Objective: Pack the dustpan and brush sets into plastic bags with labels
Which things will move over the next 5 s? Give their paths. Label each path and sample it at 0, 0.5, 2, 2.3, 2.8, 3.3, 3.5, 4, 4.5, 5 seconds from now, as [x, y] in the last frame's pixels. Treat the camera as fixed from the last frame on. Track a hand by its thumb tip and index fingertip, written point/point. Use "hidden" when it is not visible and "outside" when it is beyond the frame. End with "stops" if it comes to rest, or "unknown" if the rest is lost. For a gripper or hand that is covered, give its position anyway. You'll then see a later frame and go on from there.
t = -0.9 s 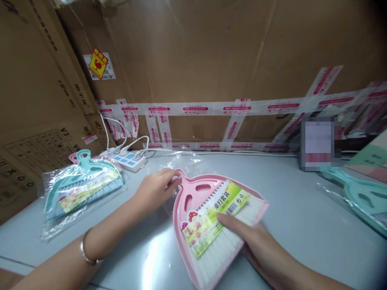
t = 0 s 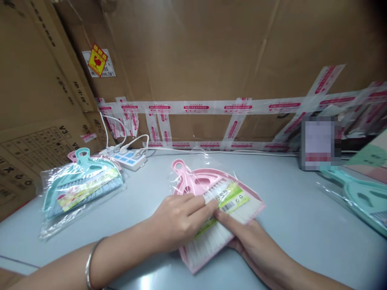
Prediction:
pink dustpan: [212, 205] [215, 196] [210, 172] [215, 179] [214, 175] [210, 177] [211, 179] [208, 182] [216, 198] [209, 175]
pink brush with white bristles: [207, 189] [212, 185] [208, 165] [213, 170] [211, 168] [207, 171] [207, 172] [207, 177] [213, 191] [208, 173]
green and yellow paper label: [224, 203] [226, 196] [212, 173] [218, 180] [214, 175] [212, 177] [211, 181] [210, 187] [217, 204] [212, 187]
clear plastic bag: [204, 177] [210, 178] [208, 178] [214, 183] [214, 181] [212, 183] [210, 185] [209, 184] [217, 198] [210, 179]
left hand: [207, 211]/[216, 203] [208, 216]/[219, 206] [186, 173]/[194, 181] [190, 177]/[193, 193] [195, 195]/[185, 170] [193, 198]/[196, 187] [187, 196]/[196, 187] [191, 195]/[193, 202] [196, 211]/[192, 175] [191, 190]/[187, 170]
right hand: [215, 206]/[206, 201] [220, 200]/[211, 193] [254, 188]/[246, 168] [245, 199]/[224, 165] [234, 180]/[234, 174] [234, 181]/[235, 170] [241, 195]/[236, 175] [234, 194]/[235, 206] [245, 216]/[247, 201] [233, 191]/[236, 183]

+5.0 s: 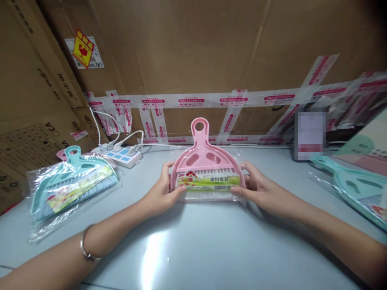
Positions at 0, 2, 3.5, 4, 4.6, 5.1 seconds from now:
pink dustpan: [206, 169] [211, 163] [172, 164] [176, 163] [173, 170] [173, 170]
pink brush with white bristles: [204, 168] [218, 166] [210, 179] [214, 191] stops
green and yellow paper label: [208, 181] [225, 177] [263, 169] stops
clear plastic bag: [206, 173] [105, 164] stops
teal dustpan: [359, 188] [359, 188] [359, 188] [359, 188] [245, 160] [188, 161]
teal brush with blue bristles: [362, 188] [362, 188] [362, 188] [362, 188] [240, 155] [185, 155]
green and yellow paper label: [380, 212] [380, 212] [380, 212] [380, 212] [248, 170] [192, 170]
clear plastic bag: [356, 192] [356, 192] [356, 192] [356, 192] [260, 182] [192, 175]
left hand: [188, 185]/[183, 165] [177, 155]/[173, 144] [166, 176]/[169, 176] [166, 175]/[175, 167] [187, 163]/[191, 156] [167, 156]/[159, 157]
right hand: [229, 184]/[233, 176] [229, 177]/[229, 169] [215, 173]/[208, 178] unknown

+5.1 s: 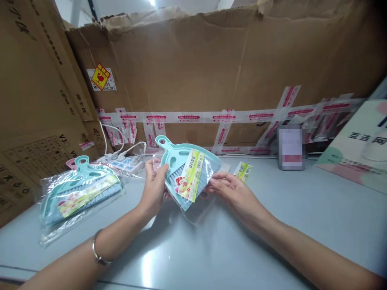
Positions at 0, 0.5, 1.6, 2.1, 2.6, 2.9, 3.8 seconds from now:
teal dustpan: [187, 169] [216, 167] [200, 174] [165, 164] [158, 156] [157, 147] [199, 192]
teal brush with blue bristles: [184, 164] [213, 164] [202, 166] [201, 169] [205, 171] [206, 171] [210, 163]
green and yellow paper label: [190, 176] [227, 172] [249, 177] stops
clear plastic bag: [190, 179] [133, 146] [130, 180] stops
left hand: [170, 163]/[163, 165] [124, 141]/[120, 143] [203, 199]/[199, 158] [169, 167]/[160, 152] [155, 158]/[144, 146] [145, 151]/[140, 141] [179, 174]/[184, 165]
right hand: [211, 179]/[214, 181] [230, 176]/[239, 169] [198, 179]/[193, 176] [213, 177]/[201, 176] [215, 177]/[202, 175] [216, 172]/[206, 168] [214, 184]/[212, 178]

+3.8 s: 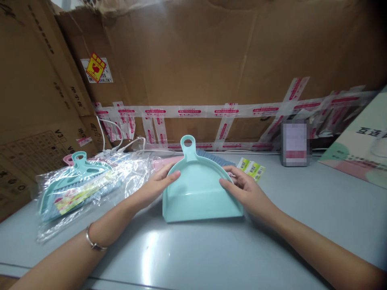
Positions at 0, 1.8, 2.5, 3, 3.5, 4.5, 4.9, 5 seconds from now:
teal dustpan: [200, 189] [194, 199] [198, 198] [200, 199] [199, 202] [192, 218] stops
teal brush with blue bristles: [212, 159] [230, 172] [201, 192] [200, 195] [196, 196] [189, 211] [189, 207] [190, 208]
left hand: [179, 170]/[184, 161] [182, 173]/[187, 165] [187, 175]/[193, 167] [189, 178]/[193, 171] [184, 176]/[191, 176] [190, 178]/[189, 186] [190, 174]/[186, 188] [190, 176]/[185, 189]
right hand: [216, 181]/[213, 175] [238, 163]/[231, 160] [219, 177]/[213, 176] [213, 178]/[212, 174] [210, 178]/[201, 178] [199, 200]/[193, 184] [200, 191]/[192, 185] [201, 191]/[192, 184]

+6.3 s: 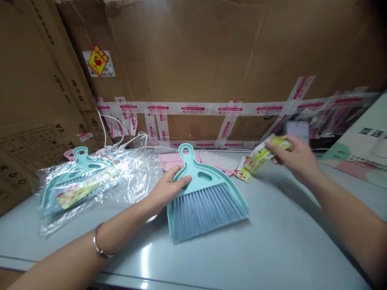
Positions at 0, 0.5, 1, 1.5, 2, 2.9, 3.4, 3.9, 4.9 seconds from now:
teal dustpan: [204, 200] [197, 184] [203, 187] [212, 176] [220, 172] [213, 185] [212, 190] [221, 171] [213, 185]
teal brush with blue bristles: [200, 189] [195, 176] [199, 178] [207, 171] [216, 167] [210, 180] [207, 181] [217, 165] [207, 176]
green and yellow paper label: [265, 153] [208, 203] [210, 192] [212, 176] [221, 172] [218, 185] [215, 191] [225, 175] [218, 199]
clear plastic bag: [133, 174] [133, 174] [133, 174] [133, 174] [123, 171] [153, 161] [180, 164] [187, 149] [195, 151]
left hand: [194, 175]/[192, 170] [193, 169]/[188, 165] [203, 187]/[191, 166] [192, 169]/[186, 159] [138, 170]/[141, 162] [159, 165]/[164, 162] [194, 187]/[200, 190] [191, 180]/[196, 177] [190, 173]/[195, 168]
right hand: [267, 139]/[275, 146] [206, 178]/[217, 181] [214, 172]/[224, 170] [215, 172]/[214, 163] [222, 168]/[223, 160] [218, 175]/[214, 165] [214, 181]/[209, 176] [225, 171]/[224, 159] [214, 184]/[210, 174]

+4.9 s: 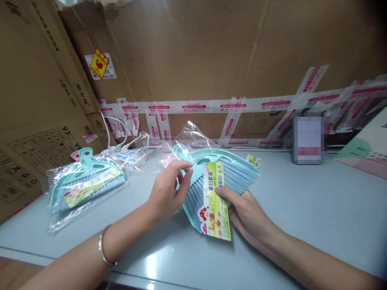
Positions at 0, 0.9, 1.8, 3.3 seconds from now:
teal dustpan: [213, 185] [225, 171] [211, 157] [211, 153]
teal brush with blue bristles: [207, 176] [219, 162] [209, 151] [208, 147]
green and yellow paper label: [215, 201] [228, 174] [209, 155] [212, 158]
clear plastic bag: [190, 151] [226, 157] [209, 162] [211, 155]
left hand: [188, 174]/[192, 168] [202, 180]/[205, 166] [192, 170]/[190, 172] [187, 172]/[183, 173]
right hand: [213, 184]/[210, 174] [228, 171]/[231, 159] [239, 200]/[222, 197] [240, 169]/[252, 163]

